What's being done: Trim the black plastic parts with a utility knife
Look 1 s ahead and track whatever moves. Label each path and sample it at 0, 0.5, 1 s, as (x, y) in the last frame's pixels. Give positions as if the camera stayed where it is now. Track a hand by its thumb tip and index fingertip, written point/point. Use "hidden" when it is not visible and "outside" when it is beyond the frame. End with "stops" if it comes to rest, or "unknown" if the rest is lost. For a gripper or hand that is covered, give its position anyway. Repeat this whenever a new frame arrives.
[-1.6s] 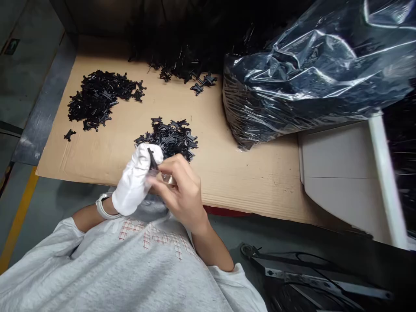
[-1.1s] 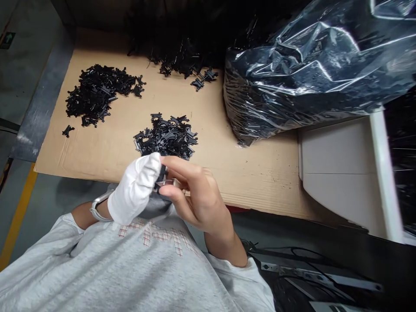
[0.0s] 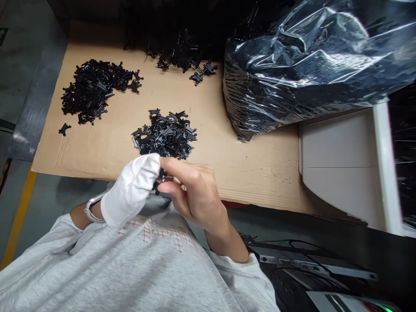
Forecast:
utility knife: (168, 179) (196, 166) (191, 159)
black plastic part: (159, 180) (155, 166) (154, 163)
right hand: (155, 188)/(143, 172) (170, 157)/(156, 156) (160, 154)/(162, 160)

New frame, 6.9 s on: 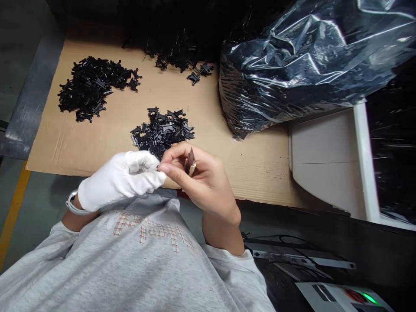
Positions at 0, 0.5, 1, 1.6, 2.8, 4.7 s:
utility knife: (190, 164) (175, 172) (175, 172) (195, 168) (217, 135) (161, 170)
black plastic part: hidden hidden hidden hidden (88, 116) (152, 164)
left hand: (171, 174)/(151, 179) (168, 161)/(147, 171) (163, 164)/(143, 176) (163, 162)/(144, 174) (80, 105)/(84, 110) unknown
right hand: (151, 168)/(162, 171) (171, 178)/(160, 154) (165, 181)/(156, 160) (169, 168)/(162, 155) (202, 135)/(190, 149) (157, 175)/(141, 148)

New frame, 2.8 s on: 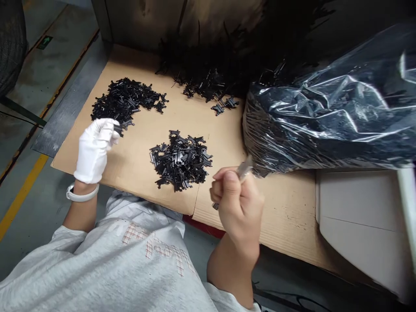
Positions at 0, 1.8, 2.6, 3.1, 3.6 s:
utility knife: (240, 174) (183, 200) (219, 200) (223, 182) (201, 193)
black plastic part: (118, 130) (175, 193) (185, 199) (182, 192) (181, 188)
right hand: (225, 171)/(209, 181) (179, 204)/(167, 175) (188, 211)/(177, 170) (186, 187)/(192, 197) (195, 198)/(185, 174)

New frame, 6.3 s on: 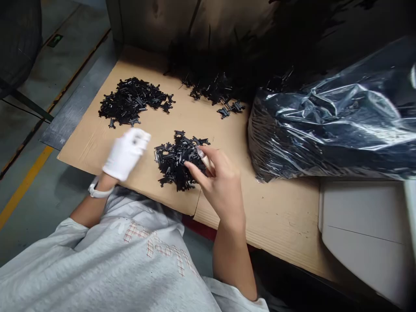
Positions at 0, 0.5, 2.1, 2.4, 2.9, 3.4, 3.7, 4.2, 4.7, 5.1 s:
utility knife: (205, 159) (206, 165) (191, 198) (192, 199) (225, 196) (227, 181) (227, 179) (201, 197) (225, 195) (215, 172)
black plastic part: hidden (130, 132) (182, 195) (183, 197) (189, 193) (185, 187) (186, 186) (184, 189) (182, 196) (184, 168)
left hand: (145, 136)/(143, 138) (134, 137)/(128, 143) unknown
right hand: (185, 162)/(191, 150) (188, 161)/(190, 150) (179, 205)/(181, 175) (179, 204)/(182, 174) (180, 197)/(185, 179) (188, 179)/(195, 189) (211, 182)/(196, 181) (192, 202)/(189, 179) (218, 200)/(214, 172) (190, 167)/(191, 172)

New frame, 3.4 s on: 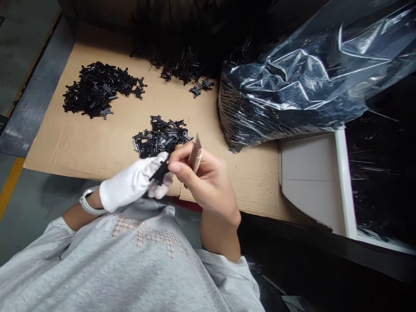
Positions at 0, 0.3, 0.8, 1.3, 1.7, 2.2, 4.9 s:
utility knife: (195, 157) (195, 155) (175, 177) (194, 170) (188, 151) (192, 135) (188, 163)
black plastic part: (161, 171) (162, 170) (158, 173) (157, 181) (161, 153) hidden hidden
black plastic part: hidden hidden hidden hidden hidden (105, 113) (156, 174)
left hand: (171, 150)/(163, 177) (164, 164)/(150, 174) (167, 168)/(145, 176) (172, 172)/(148, 181) (145, 144)/(138, 147) (105, 119)/(102, 115) (173, 167)/(156, 184)
right hand: (159, 163)/(169, 171) (179, 160)/(170, 163) (167, 184)/(160, 162) (190, 177)/(182, 150) (166, 150)/(168, 155) (176, 135)/(180, 133) (153, 169)/(155, 162)

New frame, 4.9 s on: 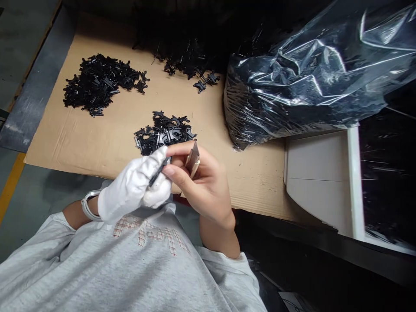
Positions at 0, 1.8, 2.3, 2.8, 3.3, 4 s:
utility knife: (193, 161) (187, 162) (197, 152) (191, 129) (204, 135) (192, 162)
black plastic part: (159, 172) (161, 185) (167, 158) (178, 126) hidden hidden
black plastic part: hidden hidden hidden (100, 114) (105, 127) (156, 152)
left hand: (176, 165)/(158, 182) (183, 162)/(144, 180) (162, 152)/(156, 164) (103, 117)/(95, 112) (104, 130)/(101, 134) (143, 135)/(150, 146)
right hand: (156, 167)/(158, 159) (181, 171)/(174, 151) (166, 151)/(167, 156) (175, 125)/(176, 131) (188, 128)/(187, 132) (164, 149)/(159, 151)

